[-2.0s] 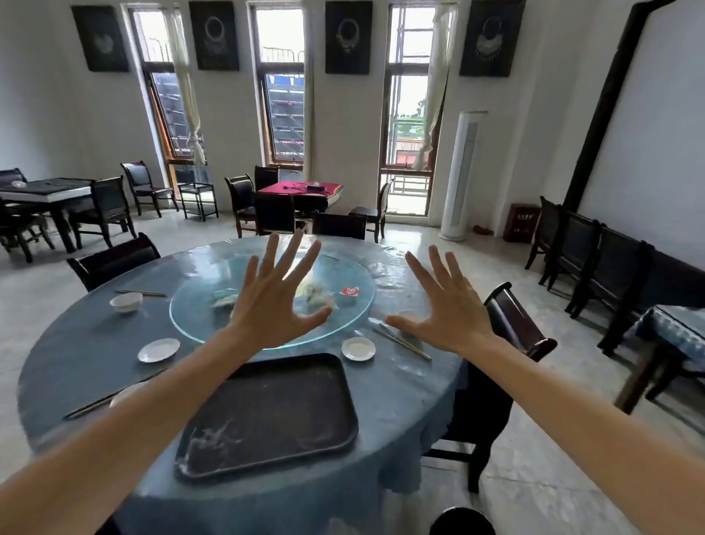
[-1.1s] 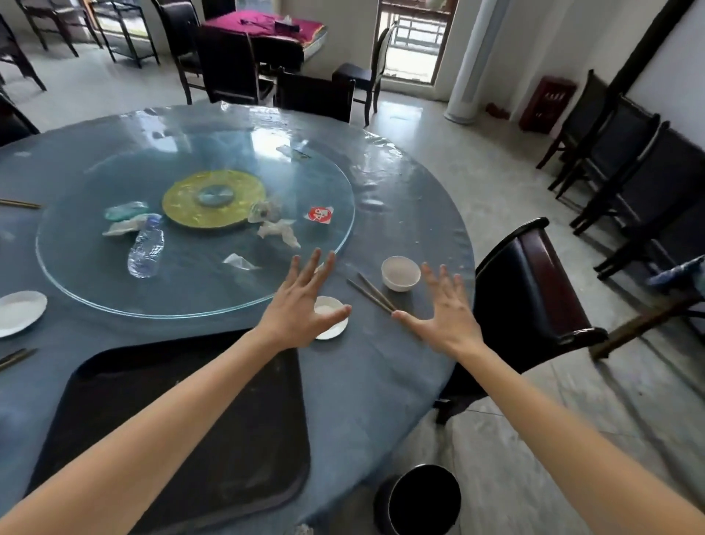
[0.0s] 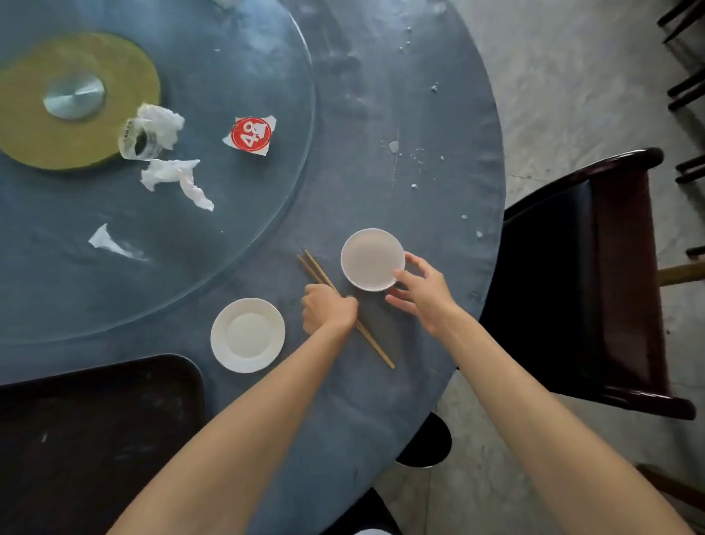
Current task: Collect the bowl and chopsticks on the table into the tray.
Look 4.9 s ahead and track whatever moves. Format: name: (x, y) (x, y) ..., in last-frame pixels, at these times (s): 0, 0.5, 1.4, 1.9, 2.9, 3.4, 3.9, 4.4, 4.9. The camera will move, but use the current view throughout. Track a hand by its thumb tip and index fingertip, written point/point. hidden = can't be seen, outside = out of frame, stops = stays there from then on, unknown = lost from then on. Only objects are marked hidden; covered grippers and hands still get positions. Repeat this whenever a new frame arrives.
white bowl: (372, 259) (373, 266) (171, 468) outside outside outside outside outside outside
pair of wooden chopsticks: (347, 310) (335, 320) outside outside outside outside outside outside outside
left hand: (351, 299)/(318, 297) (332, 302)/(341, 301) outside/(125, 524) outside outside outside outside outside outside
right hand: (395, 273)/(400, 257) (397, 281)/(401, 259) (200, 477)/(205, 432) outside outside outside outside outside outside

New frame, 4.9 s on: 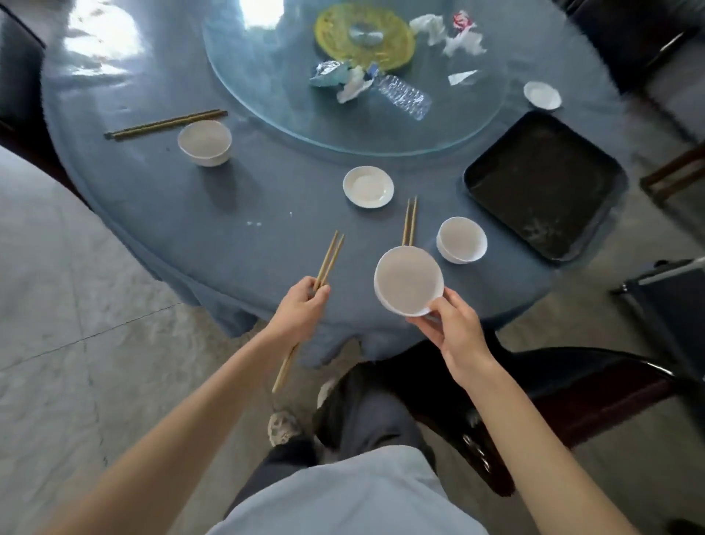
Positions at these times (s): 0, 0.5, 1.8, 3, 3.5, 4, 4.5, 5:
white bowl: (409, 280) (487, 231) (463, 242) (201, 180) (198, 117) (212, 137) stops
white bowl: (462, 239) (462, 239) (462, 243) (197, 193) (189, 126) (205, 138) hidden hidden
pair of wooden chopsticks: (308, 311) (390, 239) (417, 223) (82, 240) (60, 168) (134, 108) (161, 120) (160, 122)
pair of wooden chopsticks: (410, 224) (410, 224) (422, 219) (81, 239) (59, 166) (134, 106) hidden hidden
left hand: (327, 284)/(323, 296) (400, 232)/(397, 238) (412, 237)/(402, 228) (98, 211)/(111, 211) (74, 145)/(84, 155) (132, 114)/(131, 121) (163, 120)/(179, 115) (163, 124)/(169, 117)
right hand: (428, 303)/(424, 285) (496, 250)/(500, 243) (480, 251)/(480, 238) (216, 194)/(218, 183) (209, 128)/(216, 131) (219, 146)/(231, 143) (218, 145)/(235, 147) (217, 146)/(229, 139)

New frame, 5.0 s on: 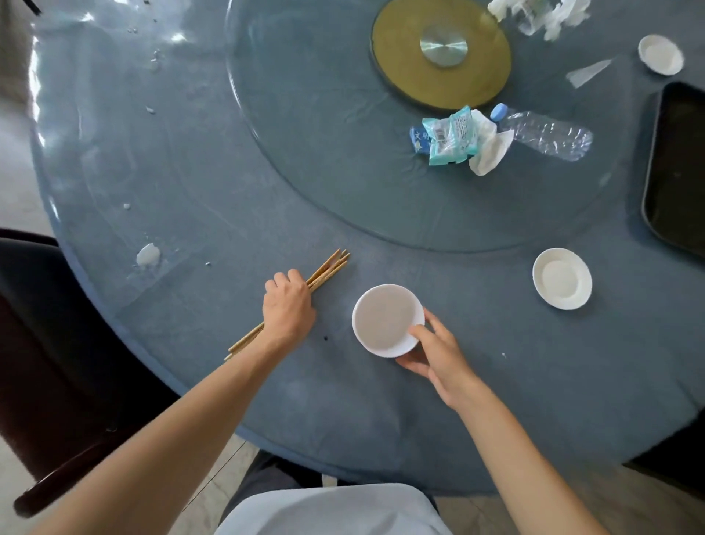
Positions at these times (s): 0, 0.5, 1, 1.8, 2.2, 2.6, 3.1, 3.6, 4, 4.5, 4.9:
white bowl: (388, 320) (396, 335) (525, 437) outside outside outside outside outside outside outside outside
pair of wooden chopsticks: (290, 304) (295, 310) (417, 406) outside outside outside outside outside outside outside outside
left hand: (295, 306)/(295, 292) (314, 305)/(307, 303) (456, 382)/(436, 394) outside outside outside outside outside outside outside outside
right hand: (411, 331)/(408, 307) (413, 358)/(418, 329) (531, 472)/(541, 436) outside outside outside outside outside outside outside outside

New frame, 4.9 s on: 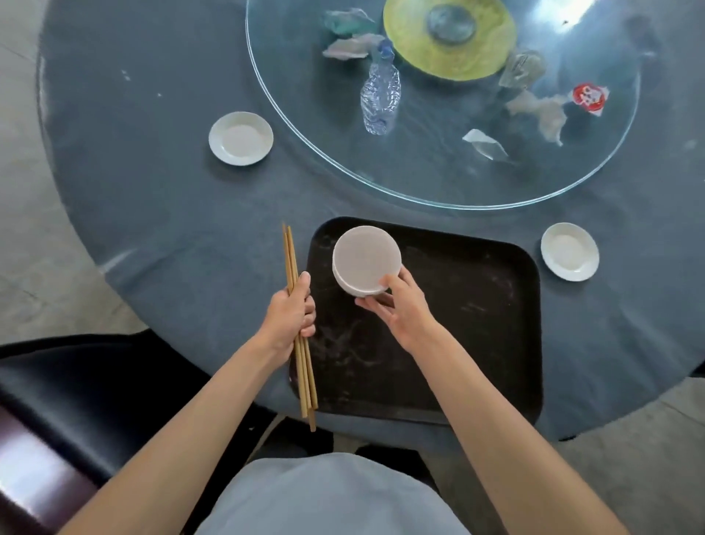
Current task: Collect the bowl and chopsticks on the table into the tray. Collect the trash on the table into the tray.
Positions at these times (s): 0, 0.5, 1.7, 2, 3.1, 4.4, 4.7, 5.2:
pair of wooden chopsticks: (300, 325) (325, 268) (413, 350) (394, 339) (396, 319) stops
small white saucer: (241, 138) (241, 138) (241, 138) (241, 138) (241, 138) (244, 130) (315, 119) (531, 193)
left hand: (308, 274)/(300, 298) (344, 246)/(342, 275) (429, 343)/(428, 333) (401, 334)/(392, 333) (345, 304)/(350, 297) (220, 147)/(216, 138) (287, 130)/(284, 120) (498, 198)/(496, 186)
right hand: (379, 282)/(384, 260) (397, 268)/(401, 261) (420, 292)/(415, 302) (393, 282)/(395, 292) (432, 271)/(426, 260) (280, 147)/(270, 139) (349, 139)/(348, 132) (560, 215)/(557, 214)

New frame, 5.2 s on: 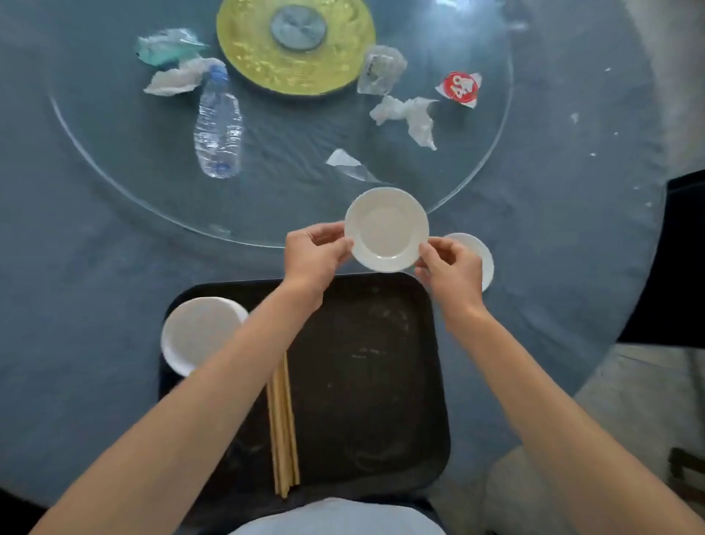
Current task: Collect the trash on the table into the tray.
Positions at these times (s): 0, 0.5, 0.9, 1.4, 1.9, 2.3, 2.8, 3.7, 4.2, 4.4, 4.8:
small white saucer: (387, 229) (471, 261) (472, 258) (472, 266) (386, 341) (251, 432) (219, 445) stops
small white saucer: (474, 256) (474, 256) (474, 256) (469, 269) (386, 343) (253, 436) (219, 449) hidden hidden hidden hidden
crumpled white tissue: (180, 77) (180, 77) (180, 77) (180, 77) (180, 77) (180, 77) (180, 77) (180, 77) (180, 77) (180, 77) (195, 73)
left hand: (352, 242)/(349, 227) (440, 274)/(436, 261) (441, 258)/(434, 252) (440, 263)/(439, 253) (354, 347)/(346, 331) (213, 462)/(206, 447) (179, 475)/(184, 464) (153, 259)/(133, 218) (168, 131)/(133, 70) (182, 109)/(152, 40) (179, 88)/(187, 68)
right hand: (424, 246)/(423, 244) (494, 277)/(496, 270) (497, 275)/(497, 267) (502, 276)/(496, 268) (420, 332)/(416, 323) (283, 404)/(279, 395) (254, 411)/(254, 397) (301, 251)/(320, 224) (224, 145)/(251, 118) (214, 131)/(239, 103) (222, 134)/(239, 110)

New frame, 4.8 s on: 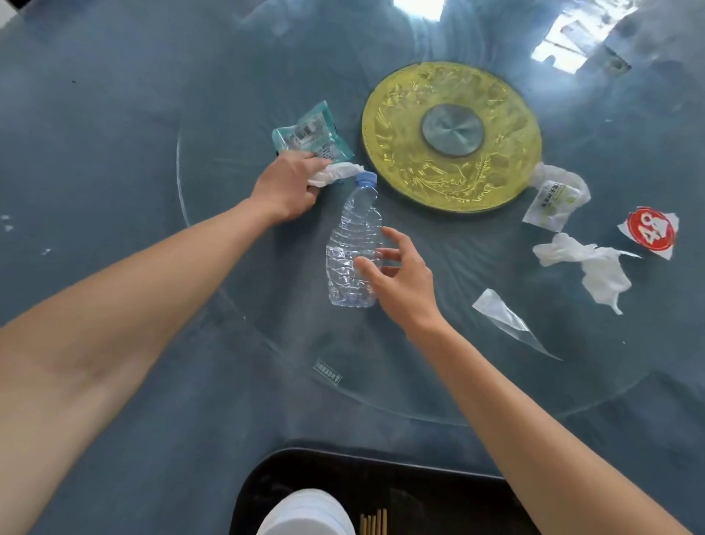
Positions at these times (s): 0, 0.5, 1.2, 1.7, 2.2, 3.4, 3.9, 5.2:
clear plastic bottle with blue cap: (355, 245) (382, 314) (497, 485) (491, 524) (466, 516) stops
teal plastic wrapper: (313, 135) (284, 183) (466, 488) (441, 527) (452, 509) stops
crumpled white tissue: (335, 173) (307, 217) outside outside outside stops
crumpled white tissue: (588, 265) (588, 265) (588, 265) (588, 265) (588, 265) (579, 267) (580, 182) (687, 502)
clear plastic scrap: (508, 319) (508, 319) (508, 319) (508, 319) (508, 319) (524, 232) (555, 211) outside
clear printed wrapper: (554, 202) (554, 202) (554, 202) (554, 202) (554, 202) (554, 202) (554, 210) (588, 502)
left hand: (314, 188)/(327, 164) (285, 221)/(290, 210) outside outside outside (530, 236)/(532, 230) (572, 227)/(560, 215) outside/(600, 529)
right hand: (359, 260)/(381, 228) (391, 345)/(420, 303) outside outside outside (588, 277)/(590, 266) (577, 201)/(581, 172) outside

